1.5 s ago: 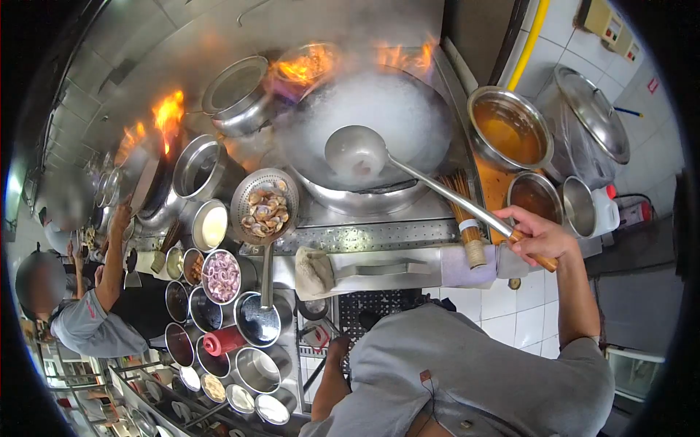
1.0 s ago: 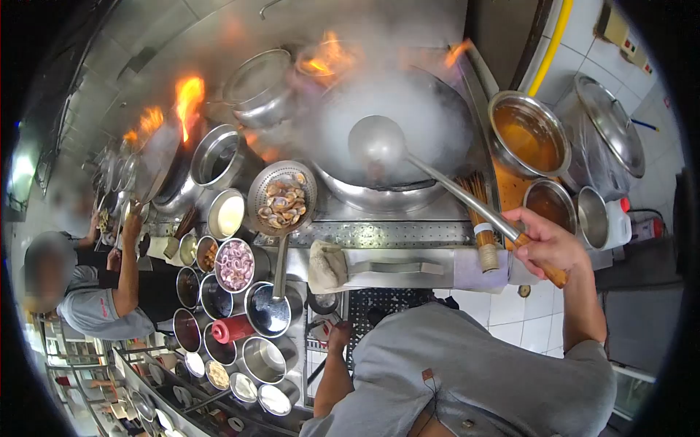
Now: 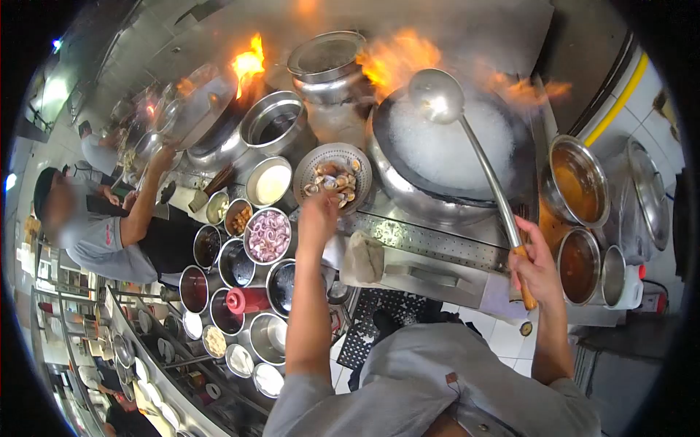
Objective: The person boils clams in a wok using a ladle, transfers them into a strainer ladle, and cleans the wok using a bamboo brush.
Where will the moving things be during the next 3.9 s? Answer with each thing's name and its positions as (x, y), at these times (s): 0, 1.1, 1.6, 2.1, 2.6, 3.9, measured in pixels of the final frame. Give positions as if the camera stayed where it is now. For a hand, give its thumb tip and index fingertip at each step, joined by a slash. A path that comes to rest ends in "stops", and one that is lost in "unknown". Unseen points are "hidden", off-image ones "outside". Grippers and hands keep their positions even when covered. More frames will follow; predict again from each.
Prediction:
steel ladle with wooden handle: (481, 158) (528, 145) (512, 161) (503, 185) (515, 201) (505, 196)
left hand: (336, 203)/(334, 197) (325, 169)/(320, 164) (327, 175)/(317, 170) (325, 169)/(320, 166) (402, 170)/(383, 185) (426, 309)/(422, 296)
right hand: (514, 260)/(514, 220) (550, 235)/(553, 200) (534, 213)/(530, 191) (564, 254)/(547, 230) (571, 295)/(564, 254) (561, 287)/(553, 249)

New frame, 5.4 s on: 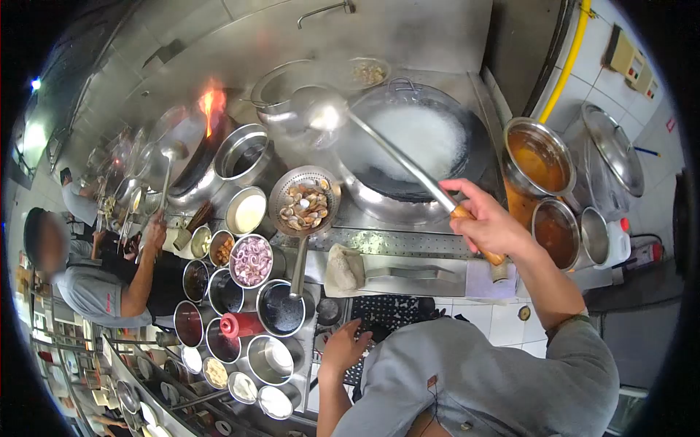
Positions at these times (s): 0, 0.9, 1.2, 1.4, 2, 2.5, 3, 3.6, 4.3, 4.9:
steel ladle with wooden handle: (392, 151) (460, 182) (457, 185) (462, 171) (467, 154) (464, 178) (454, 183) (449, 103) (434, 153) (327, 93)
perforated steel strainer ladle: (305, 204) (305, 204) (305, 204) (305, 204) (307, 201) (307, 203) (311, 202) (309, 202) (304, 194) (289, 186)
pile of clams: (305, 206) (305, 206) (305, 206) (305, 206) (307, 206) (307, 207) (310, 208) (310, 207) (303, 199) (292, 191)
left hand: (368, 334)/(357, 324) (389, 314)/(376, 299) (362, 295)/(348, 281) (336, 281)/(320, 270) (309, 282)/(293, 267) (304, 281)/(290, 268) (311, 274)/(300, 261) (307, 267)/(310, 262) (321, 268)/(324, 264) (306, 256)/(311, 252)
right hand: (457, 222)/(447, 187) (527, 238)/(511, 212) (534, 248)/(517, 215) (532, 234)/(517, 202) (510, 197)/(499, 175) (542, 237)/(523, 204) (544, 237)/(524, 207) (476, 152)/(470, 125) (498, 186)/(479, 172) (363, 128)/(354, 107)

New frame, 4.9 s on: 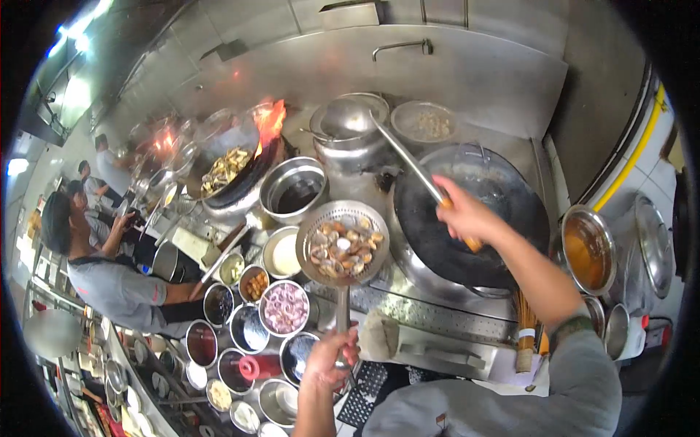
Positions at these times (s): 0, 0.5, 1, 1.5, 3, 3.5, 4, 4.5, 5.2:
steel ladle with wooden handle: (405, 155) (368, 117) (453, 124) (518, 213) (496, 238) stops
perforated steel strainer ladle: (342, 247) (327, 215) (431, 157) (483, 198) (468, 224) (463, 224) (464, 219) (422, 178) (351, 121)
pile of clams: (343, 249) (330, 214) (431, 159) (483, 200) (464, 225) (470, 222) (469, 216) (430, 183) (351, 122)
left hand: (351, 333)/(355, 326) (324, 324)/(330, 311) (426, 213)/(429, 219) (485, 238)/(486, 245) (461, 328)/(460, 316) (449, 323)/(450, 312) (447, 323)/(447, 310) (401, 273)/(408, 262) (350, 128)/(353, 131)
right hand: (440, 212)/(433, 182) (376, 108)/(382, 110) (505, 136)/(507, 144) (574, 294)/(564, 260) (455, 213)/(455, 212) (514, 218)/(521, 217) (471, 207)/(466, 203) (513, 189)/(512, 177) (572, 353)/(574, 347)

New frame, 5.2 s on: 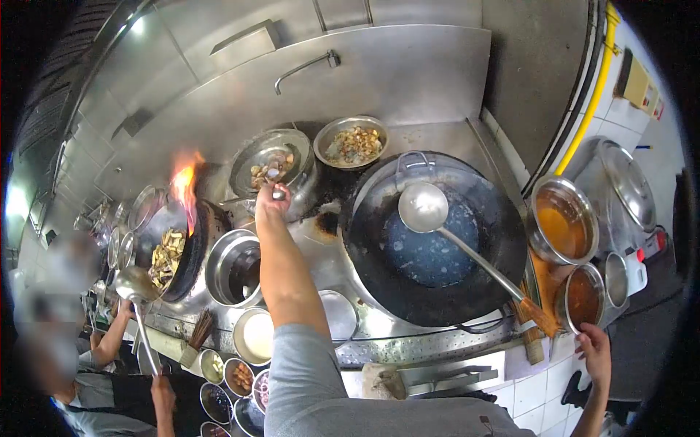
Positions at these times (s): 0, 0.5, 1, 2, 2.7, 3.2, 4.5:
steel ladle with wooden handle: (468, 250) (468, 250) (468, 250) (468, 250) (463, 253) (463, 254) (306, 173)
perforated steel strainer ladle: (272, 168) (272, 167) (270, 183) (298, 229) (271, 169) (269, 166) (326, 322)
pile of clams: (272, 169) (272, 166) (274, 177) (298, 229) (272, 170) (271, 166) (326, 320)
left hand: (273, 181)/(277, 183) (278, 193)/(277, 197) (296, 256)/(298, 256) (324, 293)/(329, 294) (273, 181)/(274, 184) (279, 188)/(280, 191) (349, 396)/(356, 388)
right hand: (582, 336)/(583, 327) (581, 338)/(579, 332) (573, 304)/(567, 299) (574, 314)/(559, 318) (551, 308)/(523, 314) (540, 303)/(516, 309) (336, 218)/(337, 215)

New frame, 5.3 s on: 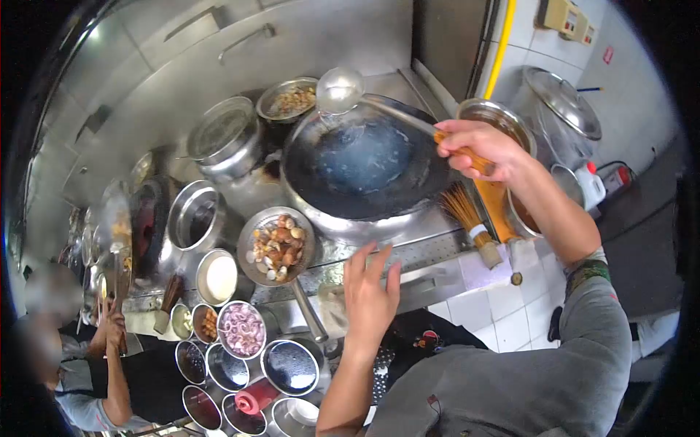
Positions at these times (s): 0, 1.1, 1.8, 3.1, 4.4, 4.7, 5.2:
steel ladle with wooden handle: (394, 113) (490, 128) stops
bamboo wok brush: (472, 226) (472, 226) (493, 223) (348, 146) (419, 150) (411, 131) (341, 150)
left hand: (399, 266)/(389, 247) (284, 253)/(274, 240) (233, 227)/(228, 228) (436, 206)/(421, 203) (419, 207)/(409, 212) stops
right hand: (445, 143)/(438, 131) (542, 172)/(529, 153) (505, 243)/(505, 232) (371, 146)/(369, 139) (437, 148)/(435, 141) (427, 133)/(426, 131) (366, 156)/(366, 151)

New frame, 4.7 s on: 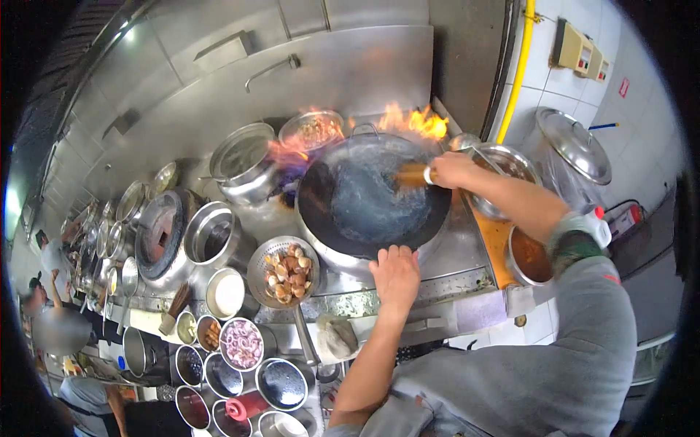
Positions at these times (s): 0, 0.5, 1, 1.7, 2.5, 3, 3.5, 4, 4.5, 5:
steel ladle with wooden handle: (492, 165) (492, 165) (492, 165) (492, 165) (492, 165) (492, 165) (492, 165) (473, 151) (272, 143) (259, 153)
large black wok: (374, 197) (374, 197) (370, 196) (376, 195) (367, 189) (320, 146) (331, 159) (375, 207) (370, 200) (370, 200)
bamboo wok brush: (420, 175) (353, 189) (434, 205) (346, 204) (511, 153) (477, 257) (474, 266) (474, 266) hidden hidden
left hand: (415, 254)/(406, 257) (414, 256)/(405, 257) (414, 254)/(405, 255) (413, 256)/(405, 258) (406, 247)/(386, 256) (308, 155)/(284, 177) (351, 169)/(319, 174) (418, 264)/(406, 267) (369, 315)/(338, 299) (342, 335)/(319, 333)
right hand: (433, 181)/(432, 178) (373, 199)/(375, 193) (451, 200)/(455, 197) (377, 212)/(373, 203) (542, 178)/(534, 163) (491, 284)/(495, 271) (546, 229)/(555, 209) (521, 220)/(517, 213) (287, 169)/(289, 166) (267, 144)/(274, 144)

